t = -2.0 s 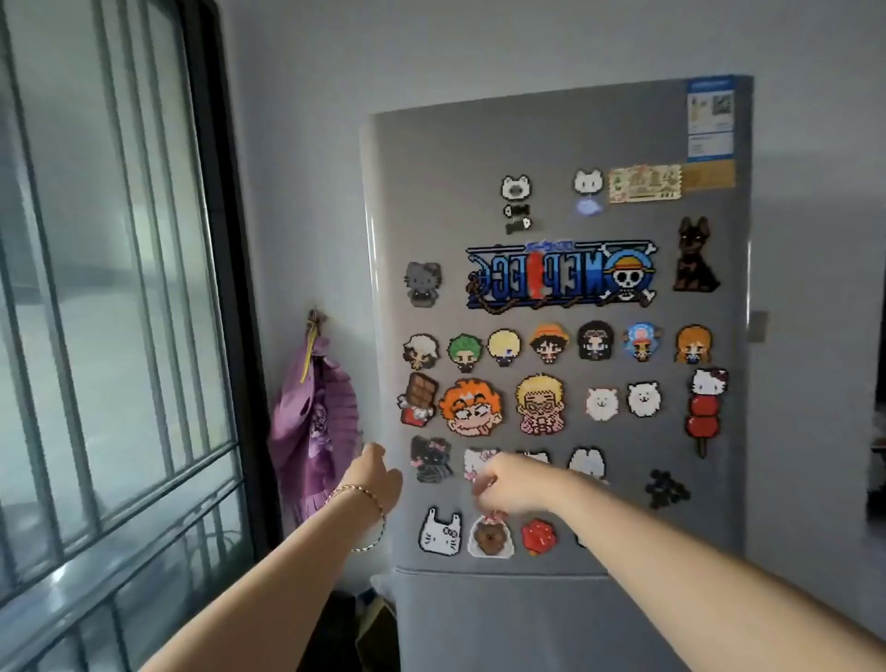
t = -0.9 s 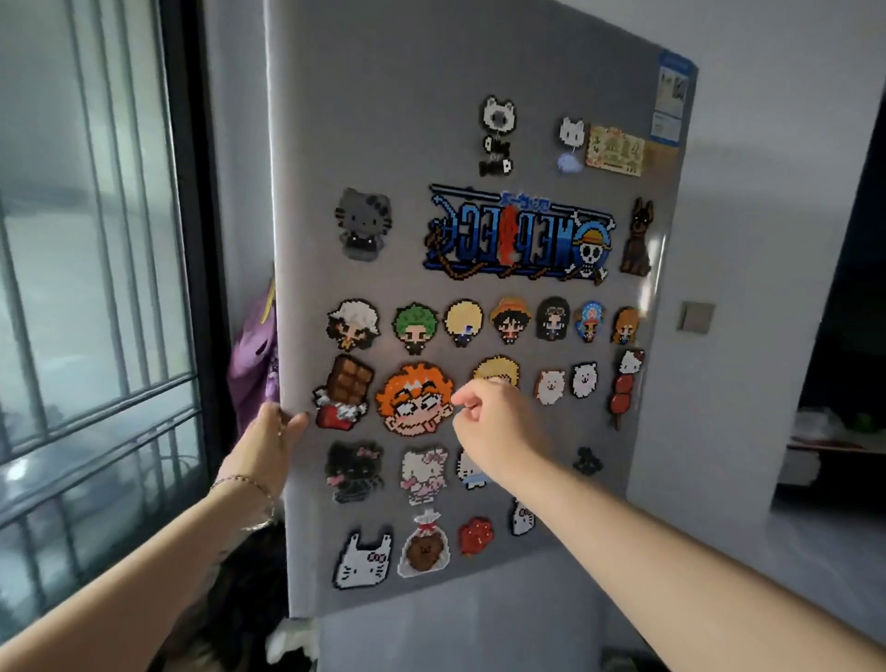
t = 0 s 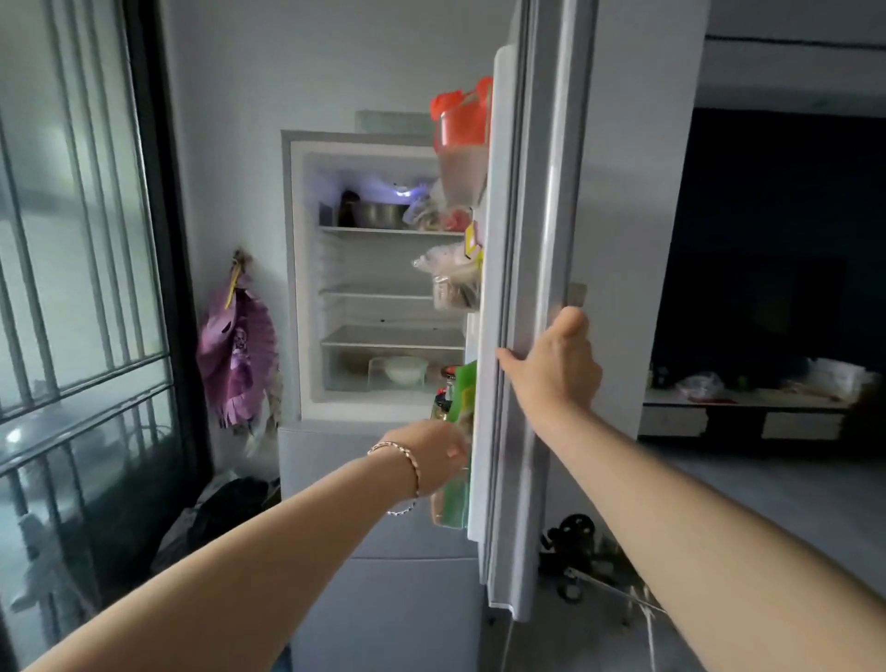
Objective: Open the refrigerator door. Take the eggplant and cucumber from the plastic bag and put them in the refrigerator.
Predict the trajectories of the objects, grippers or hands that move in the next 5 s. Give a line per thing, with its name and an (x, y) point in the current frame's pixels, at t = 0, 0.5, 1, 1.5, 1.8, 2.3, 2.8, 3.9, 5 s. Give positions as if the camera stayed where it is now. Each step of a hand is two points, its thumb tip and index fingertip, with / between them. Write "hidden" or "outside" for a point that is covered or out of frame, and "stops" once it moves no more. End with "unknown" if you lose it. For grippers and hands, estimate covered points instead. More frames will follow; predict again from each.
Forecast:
silver refrigerator door with magnets: (505, 298) (636, 295) (682, 297) (592, 380) hidden hidden hidden hidden hidden
left hand: (462, 448)/(461, 454) (594, 405)/(585, 406) (601, 414)/(598, 424) outside unknown
right hand: (501, 343)/(556, 324) (709, 346)/(766, 313) (759, 336)/(786, 311) outside unknown

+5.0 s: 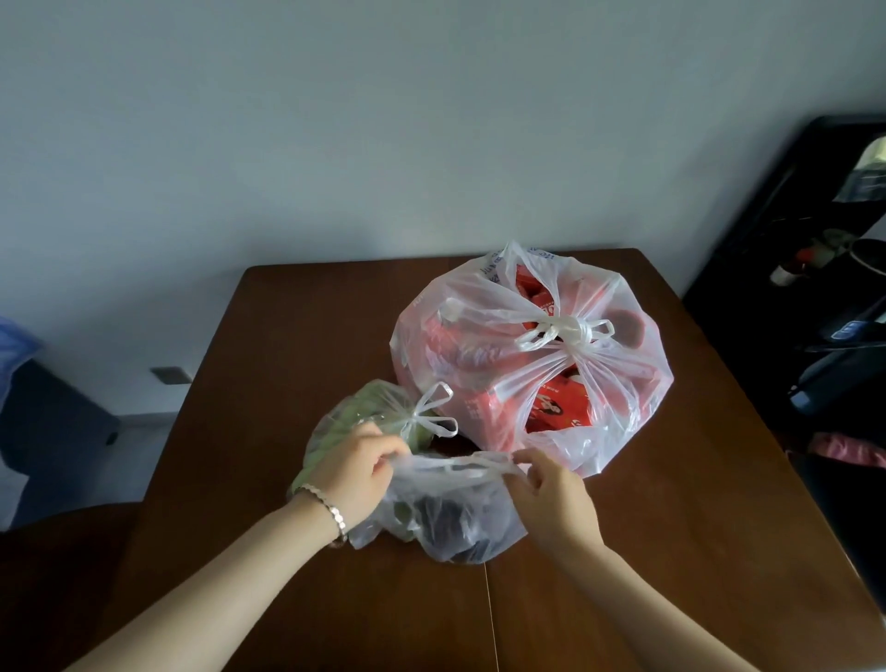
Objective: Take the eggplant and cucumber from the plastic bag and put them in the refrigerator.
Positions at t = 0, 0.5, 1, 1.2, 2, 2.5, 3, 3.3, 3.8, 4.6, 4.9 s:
translucent white plastic bag: (443, 506) (435, 549) (437, 507) (427, 498) (436, 518) (460, 524) (460, 524) (460, 524) (460, 524) hidden hidden
round dark purple eggplant: (454, 527) (454, 527) (454, 527) (424, 502) (447, 519) (571, 470) (533, 473) (482, 452) (766, 416) hidden hidden
short green cucumber: hidden hidden (401, 514) (401, 514) (401, 514) (446, 492) (450, 528) (382, 449) (659, 339) hidden hidden
left hand: (381, 448)/(406, 450) (467, 531)/(444, 544) (342, 538)/(392, 439) (349, 515)/(393, 422) (355, 513)/(412, 442) (442, 504)/(427, 490) (425, 546)/(426, 510) (430, 470)/(417, 445) (664, 333)/(655, 365) unknown
right hand: (505, 467)/(503, 456) (489, 444)/(509, 467) (544, 540)/(515, 448) (447, 499)/(436, 468) (459, 537)/(450, 463) (571, 451)/(562, 436) (537, 453)/(535, 446) (519, 434)/(523, 433) (830, 470)/(756, 404) unknown

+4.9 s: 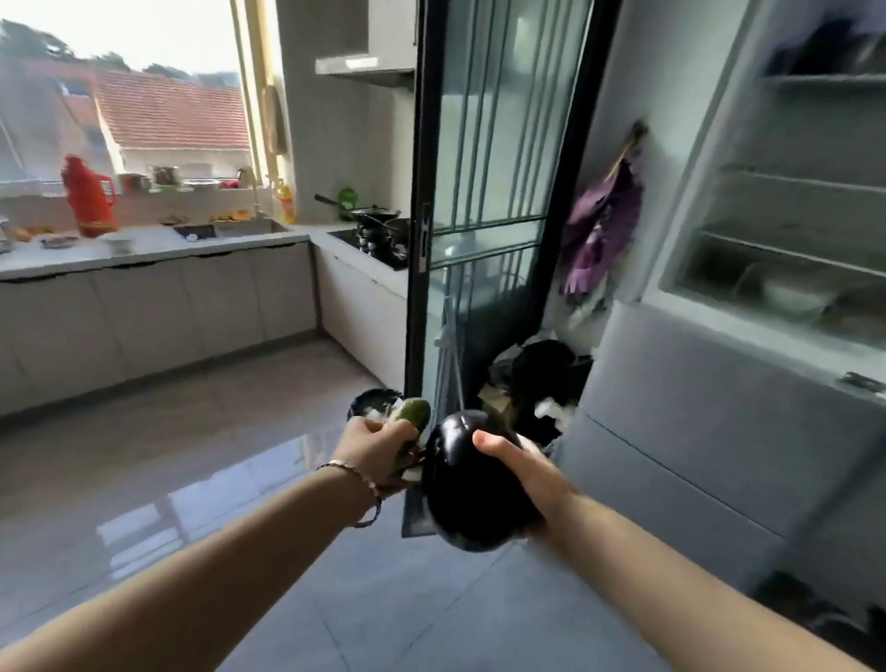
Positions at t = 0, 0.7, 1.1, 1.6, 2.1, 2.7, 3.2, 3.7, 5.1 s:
round dark purple eggplant: (478, 481) (771, 291) (843, 265) (862, 267) (847, 222) (730, 246) (700, 278) (714, 241) (714, 241)
short green cucumber: (407, 427) (671, 269) (753, 261) (757, 265) (736, 275) (672, 218) (667, 218) (734, 224) hidden
clear crisper drawer: (789, 291) (789, 291) (780, 281) (771, 290) (769, 301) (763, 301) (763, 301) (763, 301) (759, 285)
left hand: (422, 428)/(417, 442) (690, 274)/(683, 273) (763, 265)/(758, 262) (771, 264)/(760, 269) (753, 278)/(748, 280) (688, 223)/(683, 221) (681, 226)/(676, 225) (744, 205)/(764, 211) (761, 266)/(755, 265)
right hand: (467, 435)/(464, 433) (757, 269)/(791, 263) (825, 247)/(879, 235) (842, 249)/outside (820, 225)/(880, 188) (718, 241)/(732, 226) (671, 271)/(695, 261) (729, 208)/(729, 210) (766, 280)/(772, 266)

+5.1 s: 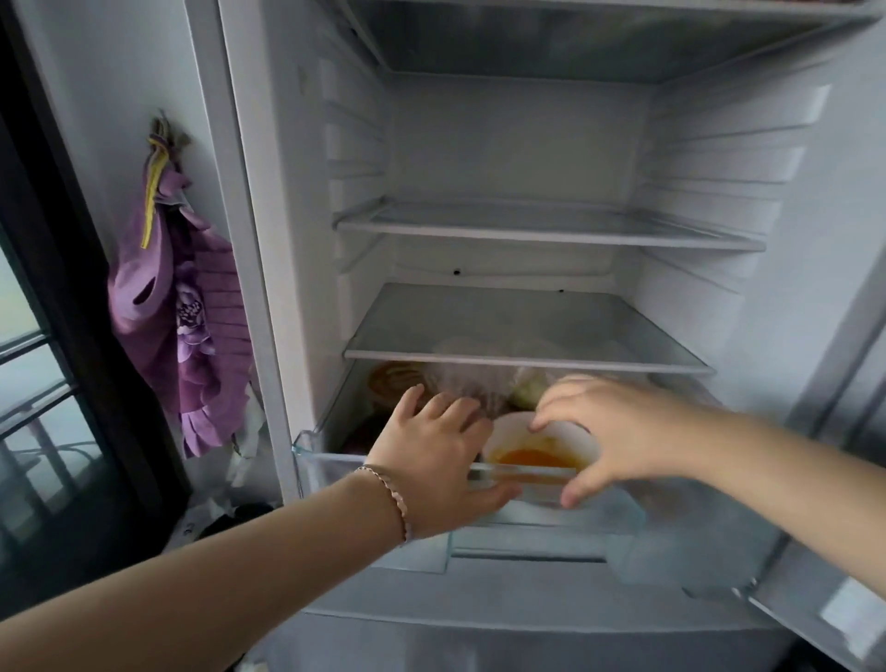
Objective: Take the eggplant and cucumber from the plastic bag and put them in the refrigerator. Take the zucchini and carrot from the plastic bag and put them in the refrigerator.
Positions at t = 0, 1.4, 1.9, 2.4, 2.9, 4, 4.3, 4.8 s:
clear crisper drawer: (533, 510) (517, 397) (547, 471) hidden hidden hidden hidden hidden
left hand: (527, 483)/(490, 431) (483, 384)/(482, 330) outside unknown
right hand: (545, 503)/(519, 427) (531, 374)/(523, 345) outside unknown

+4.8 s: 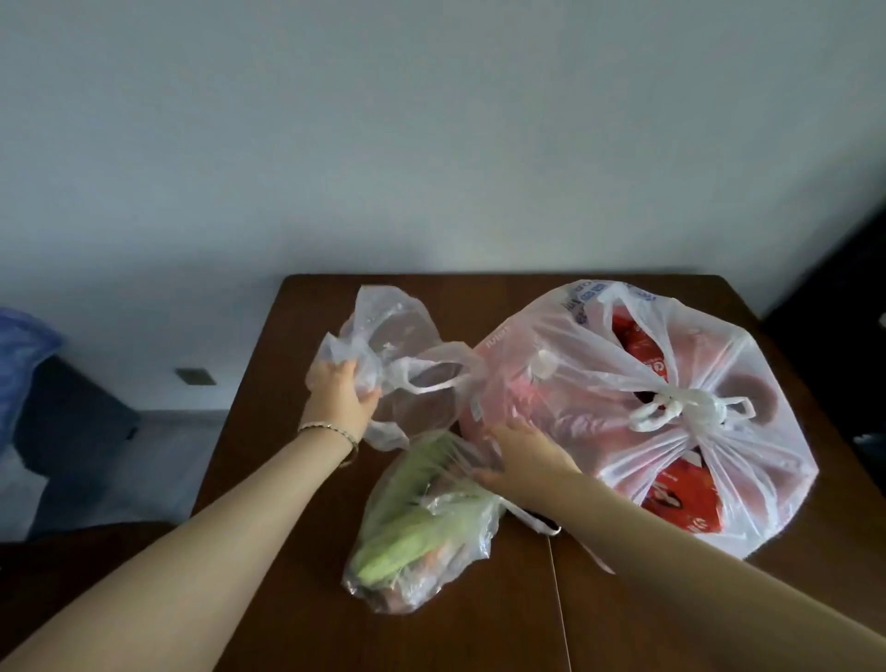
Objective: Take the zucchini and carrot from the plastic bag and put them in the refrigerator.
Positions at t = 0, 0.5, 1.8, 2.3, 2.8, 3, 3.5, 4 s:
translucent white plastic bag: (395, 367) (376, 393) stops
small clear plastic bag: (422, 524) (427, 516) (437, 560) (437, 563) (442, 565) (442, 571) (455, 579) (452, 585)
left hand: (372, 386)/(356, 363) (502, 549)/(494, 516) (511, 575)/(505, 568) (512, 583)/(503, 578) (504, 569)/(501, 570) (504, 584)/(505, 589) (509, 590)/(511, 596) (486, 550)/(489, 523)
right hand: (469, 464)/(481, 435) (477, 519)/(506, 553) (527, 599)/(524, 566) (508, 596)/(515, 610) (512, 597)/(525, 617) (514, 586)/(515, 595) (545, 612)/(549, 585) (496, 593)/(497, 554)

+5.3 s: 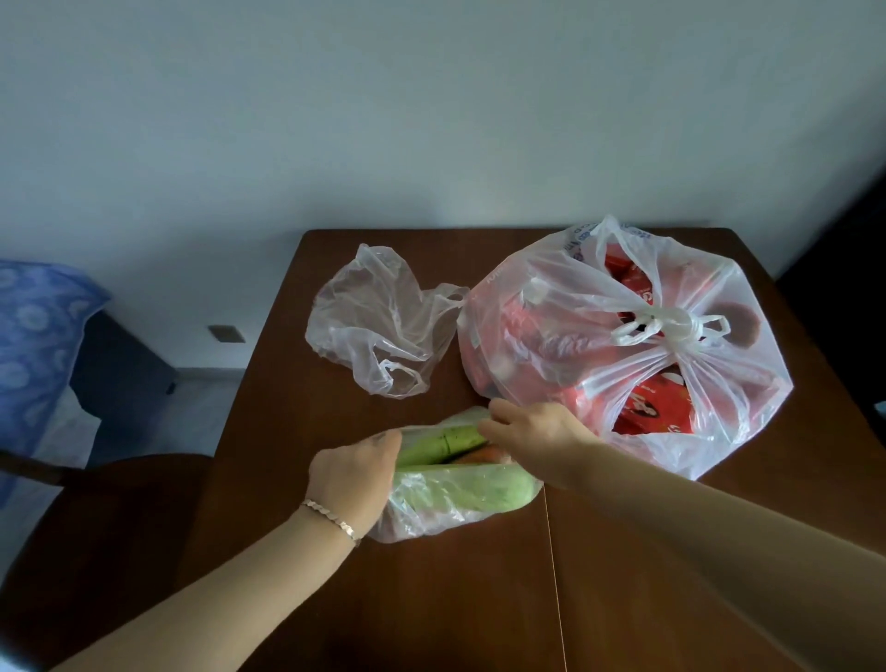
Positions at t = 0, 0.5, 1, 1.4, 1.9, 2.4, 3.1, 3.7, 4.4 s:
small clear plastic bag: (450, 478) (459, 493) (463, 483) (444, 495) (453, 500) (453, 500) (453, 500) hidden hidden
long pale green zucchini: (464, 489) (464, 489) (459, 490) (494, 469) (594, 458) (575, 456) outside hidden hidden
plastic-wrapped carrot: hidden (431, 516) (431, 516) (431, 516) (468, 507) (477, 497) outside hidden hidden
left hand: (370, 510)/(380, 473) (416, 572)/(436, 426) (421, 544)/(433, 412) (399, 533)/(413, 449) (447, 503)/(457, 476) (464, 533)/(459, 486) outside/(884, 486) unknown
right hand: (548, 462)/(514, 453) (539, 493)/(497, 409) (460, 508)/(452, 458) (518, 525)/(508, 449) (570, 476)/(588, 437) (552, 464)/(571, 432) outside unknown

